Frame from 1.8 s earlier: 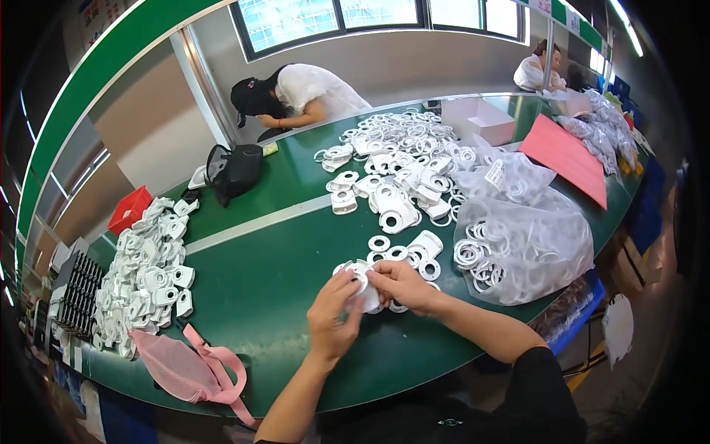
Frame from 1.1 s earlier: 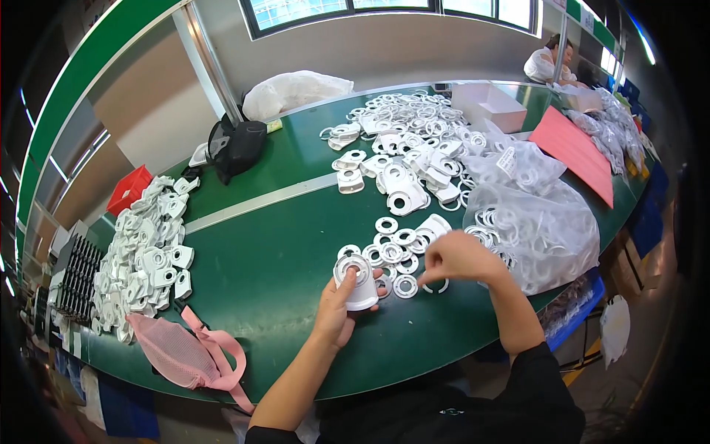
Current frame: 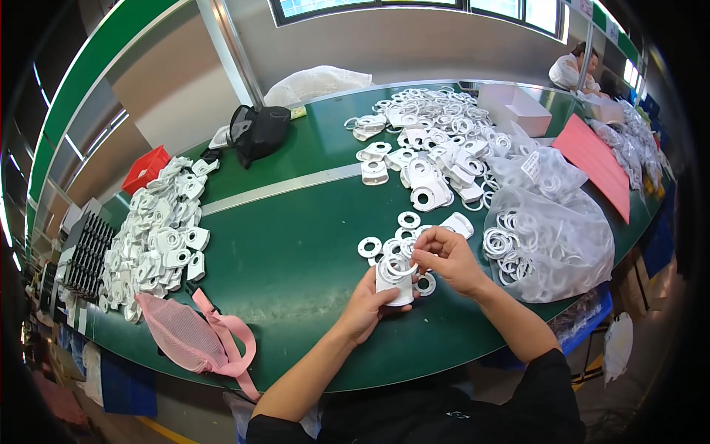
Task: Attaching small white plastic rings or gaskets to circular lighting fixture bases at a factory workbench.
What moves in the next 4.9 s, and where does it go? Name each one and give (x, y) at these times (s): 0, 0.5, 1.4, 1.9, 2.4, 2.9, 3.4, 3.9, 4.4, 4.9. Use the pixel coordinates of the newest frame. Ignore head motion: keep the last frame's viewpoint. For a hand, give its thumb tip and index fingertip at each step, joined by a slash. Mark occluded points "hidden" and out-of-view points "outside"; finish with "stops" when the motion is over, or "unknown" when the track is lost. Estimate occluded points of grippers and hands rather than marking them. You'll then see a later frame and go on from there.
white plastic fixture base: (394, 283) (396, 284) (395, 284) (400, 291) (403, 303) (402, 305) (403, 267) (408, 284) (398, 262) (405, 276)
thin white split ring: (398, 265) (397, 272) (397, 272) (404, 279) (407, 292) (407, 295) (396, 256) (401, 282) (396, 254) (405, 266)
left hand: (398, 291)/(398, 262) (397, 296)/(401, 268) (398, 283)/(401, 267) (403, 287)/(404, 273) (397, 282)/(396, 290) (398, 282)/(394, 292) (392, 268)/(399, 263) (392, 275)/(393, 280) (403, 273)/(387, 255) (408, 287)/(400, 261)
right hand: (417, 256)/(414, 251) (410, 265)/(406, 260) (409, 262)/(406, 253) (411, 268)/(404, 265) (407, 278)/(408, 277) (407, 280)/(408, 280) (409, 256)/(404, 256) (409, 269)/(404, 268) (409, 254)/(408, 259) (412, 273)/(417, 271)

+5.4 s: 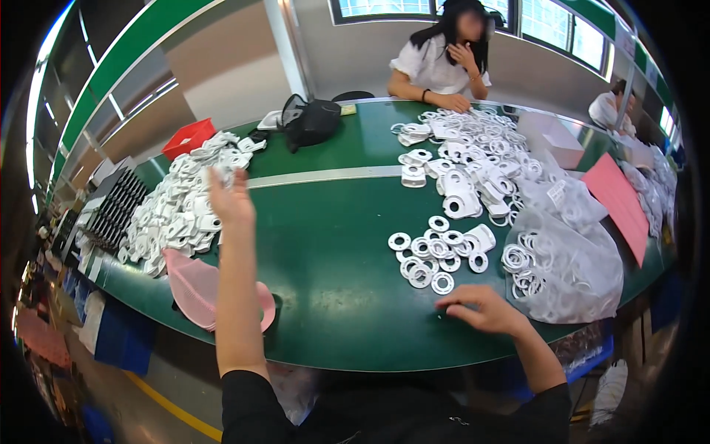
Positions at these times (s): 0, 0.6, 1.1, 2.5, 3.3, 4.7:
white plastic fixture base: (478, 240) (478, 240) (479, 238) (411, 261) (407, 256) (425, 289)
thin white split ring: hidden hidden hidden (503, 218) (441, 248) (436, 281)
flat white plastic washer: hidden (423, 276) (416, 258) (408, 252) (405, 248) (436, 283)
left hand: (219, 170)/(224, 172) (424, 291)/(428, 272) (418, 261)/(420, 252) (405, 252)/(415, 251) (418, 268)/(411, 248) (429, 273)/(424, 275)
right hand: (450, 309)/(441, 298) (508, 292)/(507, 284) (483, 251)/(472, 227) (498, 219)/(501, 218) (445, 248)/(445, 248) (441, 269)/(440, 268)

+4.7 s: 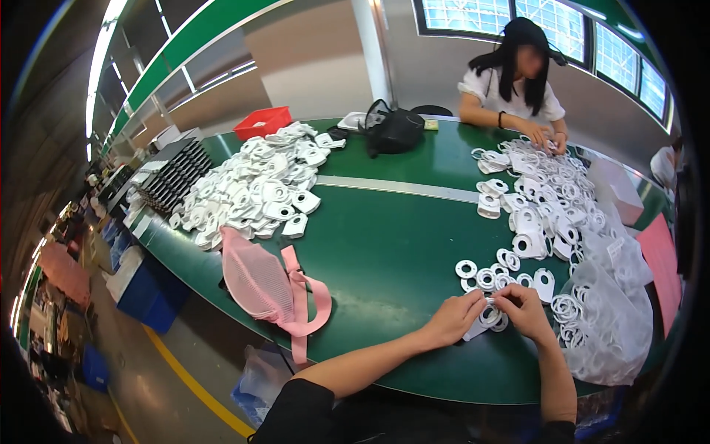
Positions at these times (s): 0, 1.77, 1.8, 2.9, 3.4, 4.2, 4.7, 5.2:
white plastic fixture base: (480, 320) (490, 323) (490, 323) (444, 232) (259, 151) hidden hidden hidden
white plastic fixture base: (544, 285) (544, 285) (544, 285) (544, 285) (544, 285) (536, 286) (480, 305) (464, 290)
thin white split ring: (489, 313) (485, 317) (485, 317) (441, 222) hidden hidden hidden hidden
flat white plastic washer: (489, 315) (485, 318) (485, 318) (441, 222) hidden hidden hidden hidden
flat white plastic washer: (466, 269) (466, 269) (466, 269) (466, 269) (466, 269) (463, 259) (480, 289) (460, 275)
left hand: (486, 304)/(480, 305) (482, 301)/(472, 312) (482, 302)/(472, 313) (430, 230)/(435, 226) (267, 148)/(253, 154) (463, 266)/(462, 262) (478, 282)/(482, 268) (465, 270)/(468, 274)
right hand: (497, 303)/(496, 301) (497, 305)/(498, 306) (496, 306)/(497, 307) (510, 288)/(504, 282) (510, 283)/(510, 272) (538, 282)/(549, 270) (496, 291)/(494, 282) (563, 297)/(564, 287)

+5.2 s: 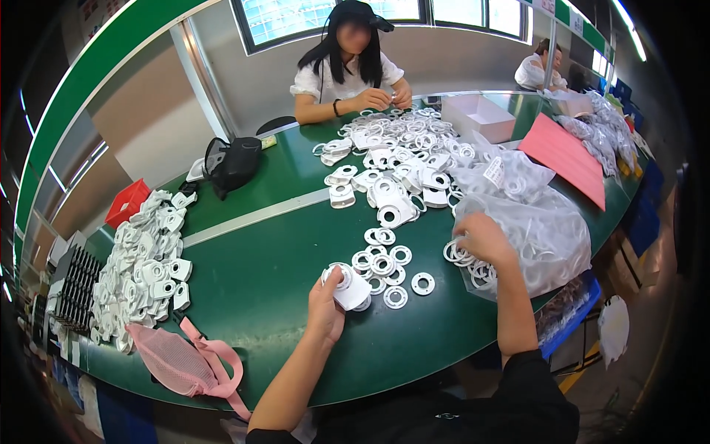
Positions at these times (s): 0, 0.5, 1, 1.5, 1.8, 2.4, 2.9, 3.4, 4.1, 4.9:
white plastic fixture base: (348, 287) (365, 286) (381, 291) (389, 303) (389, 306) (388, 309) (388, 280) (397, 297) (393, 281) (127, 247)
thin white split ring: (458, 249) (469, 194) (391, 258) (389, 291) (389, 293) (393, 297) (379, 271) (389, 295) (392, 271) hidden
flat white plastic washer: (337, 276) (358, 276) (380, 282) (389, 292) (391, 294) (393, 297) (379, 271) (390, 296) hidden hidden
left hand: (338, 270)/(345, 271) (355, 277)/(365, 268) (385, 305)/(385, 275) (388, 308)/(394, 283) (389, 306)/(397, 287) (381, 293)/(381, 298) (377, 282)/(382, 275) (378, 288)/(378, 295) (391, 299)/(382, 274) (146, 238)/(140, 242)
right hand: (459, 242)/(455, 232) (478, 202)/(479, 199) (411, 252)/(398, 248) (393, 286)/(376, 287) (392, 290)/(375, 291) (390, 286)/(392, 285) (393, 261)/(385, 262) (391, 282)/(389, 282) (387, 276)/(400, 269) (389, 273)/(381, 265)

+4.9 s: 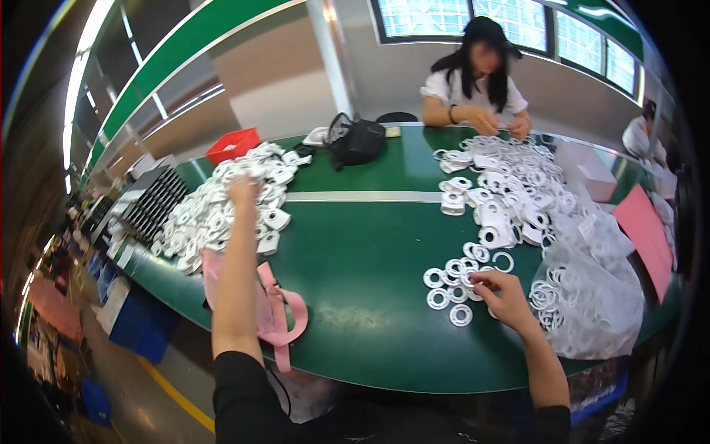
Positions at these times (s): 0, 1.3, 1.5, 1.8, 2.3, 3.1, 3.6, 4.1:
white plastic fixture base: (453, 203) (451, 234) (433, 238) (444, 268) (444, 288) (456, 294) (466, 300) (467, 303)
thin white split ring: hidden hidden hidden hidden hidden (533, 300) (468, 292) (468, 298)
flat white plastic washer: (470, 277) (489, 269) (488, 269) (485, 270) (436, 278) (451, 289) (465, 295) (467, 299)
left hand: (269, 174)/(260, 176) (448, 245)/(447, 233) (434, 253)/(427, 242) (438, 257)/(441, 252) (440, 279)/(451, 270) (455, 297)/(462, 286) (463, 319)/(471, 290) (464, 316)/(473, 295)
right hand: (484, 289)/(480, 279) (488, 284)/(493, 276) (488, 284)/(493, 275) (484, 288)/(490, 271) (519, 277)/(520, 266) (532, 316)/(539, 310) (487, 287)/(485, 287) (481, 293)/(482, 295)

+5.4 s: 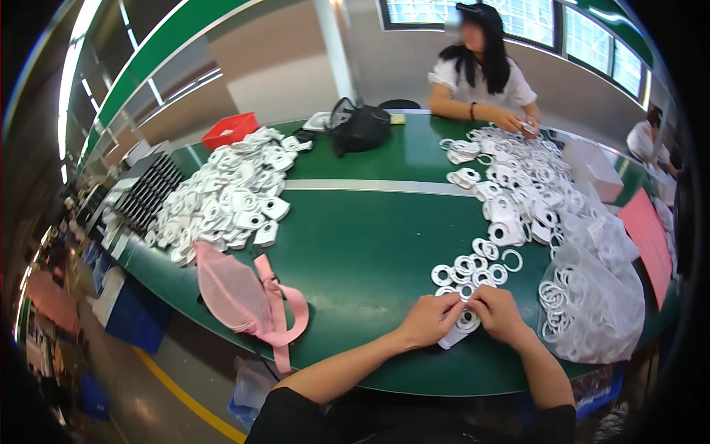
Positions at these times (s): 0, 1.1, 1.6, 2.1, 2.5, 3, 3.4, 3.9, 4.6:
white plastic fixture base: (459, 327) (479, 311) (481, 296) (465, 291) (240, 158) hidden hidden hidden hidden
white plastic fixture base: (505, 232) (505, 232) (505, 232) (505, 232) (505, 232) (505, 232) (503, 228) (483, 232) (453, 294)
thin white split ring: (467, 319) (475, 304) (472, 292) (468, 280) hidden hidden hidden hidden hidden
flat white plastic washer: (467, 320) (475, 304) (472, 292) (468, 280) hidden hidden hidden hidden hidden
flat white plastic washer: hidden hidden hidden hidden hidden hidden (497, 274) (491, 277) (450, 283)
left hand: (462, 304)/(455, 309) (468, 292)/(464, 298) (475, 312)/(472, 285) (464, 290)/(459, 280) (251, 152)/(246, 156) (361, 209)/(357, 190) (499, 239)/(486, 227) (486, 214)/(481, 218) (450, 282)/(460, 278)
right hand: (471, 303)/(474, 303) (483, 293)/(482, 293) (489, 280)/(494, 279) (491, 284)/(487, 278) (486, 288)/(482, 283) (494, 280)/(494, 272) (507, 273)/(513, 257) (498, 286)/(500, 279) (487, 282)/(489, 269)

